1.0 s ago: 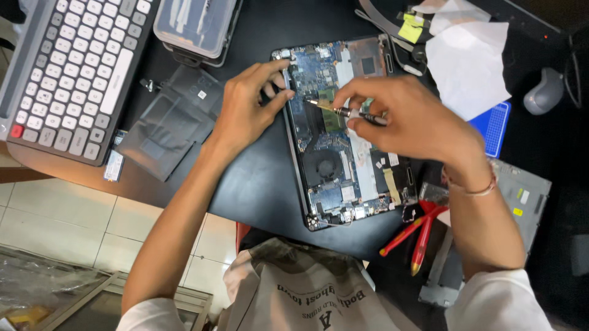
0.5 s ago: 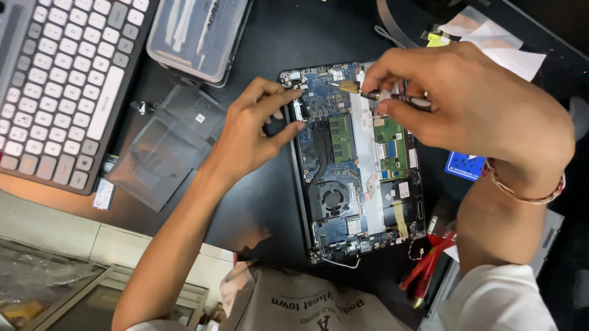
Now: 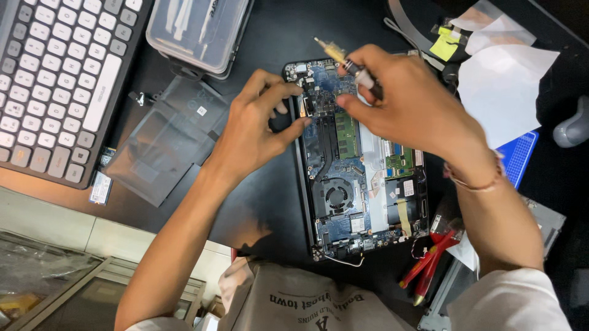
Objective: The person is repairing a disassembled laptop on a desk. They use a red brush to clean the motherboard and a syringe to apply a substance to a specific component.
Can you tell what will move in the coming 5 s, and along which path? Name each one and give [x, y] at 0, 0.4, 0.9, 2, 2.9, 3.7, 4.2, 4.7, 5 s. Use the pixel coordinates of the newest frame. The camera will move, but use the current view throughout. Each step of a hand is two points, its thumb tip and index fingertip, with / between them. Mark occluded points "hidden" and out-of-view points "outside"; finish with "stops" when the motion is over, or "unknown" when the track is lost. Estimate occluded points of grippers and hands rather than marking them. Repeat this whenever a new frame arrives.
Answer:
precision screwdriver with yellowish collar: [352, 67] [332, 64] [327, 67] [324, 67] [323, 67] [322, 69] [324, 67] [324, 61] [325, 61]
left hand: [306, 121]/[302, 95] [303, 122]/[302, 93] [300, 109]/[294, 109] [281, 118]/[307, 100] [280, 119]/[302, 102] [276, 113]/[300, 104] [281, 110]/[300, 104] [268, 103]/[299, 96] [271, 109]/[301, 101]
right hand: [340, 101]/[346, 78] [315, 113]/[333, 84] [313, 117]/[331, 86] [313, 110]/[329, 83] [304, 113]/[325, 83] [311, 111]/[324, 88] [308, 112]/[325, 86] [310, 109]/[325, 84] [310, 115]/[325, 83]

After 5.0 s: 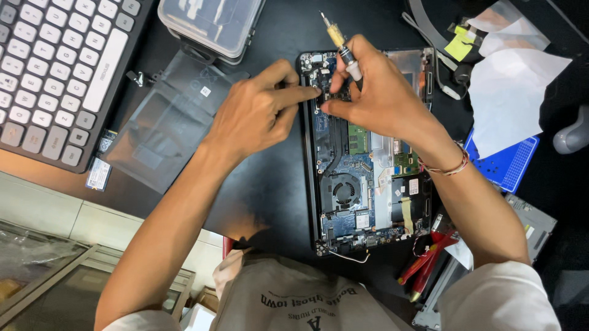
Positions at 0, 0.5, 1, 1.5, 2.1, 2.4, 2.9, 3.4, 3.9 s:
precision screwdriver with yellowish collar: [344, 52] [342, 58] [339, 58] [339, 56] [340, 51] [358, 58] [351, 63] [344, 64] [373, 68]
left hand: [285, 99]/[316, 92] [288, 100]/[306, 98] [291, 99]/[313, 97] [286, 96]/[318, 92] [302, 86]/[323, 71] [324, 99]/[321, 93] [324, 94]/[319, 86] [319, 100]/[324, 91] [319, 104]/[323, 88]
right hand: [323, 108]/[343, 75] [340, 103]/[339, 78] [320, 114]/[343, 79] [319, 108]/[342, 78] [319, 105]/[339, 73] [334, 107]/[357, 82] [325, 109]/[346, 86] [316, 109]/[343, 86] [390, 94]/[366, 60]

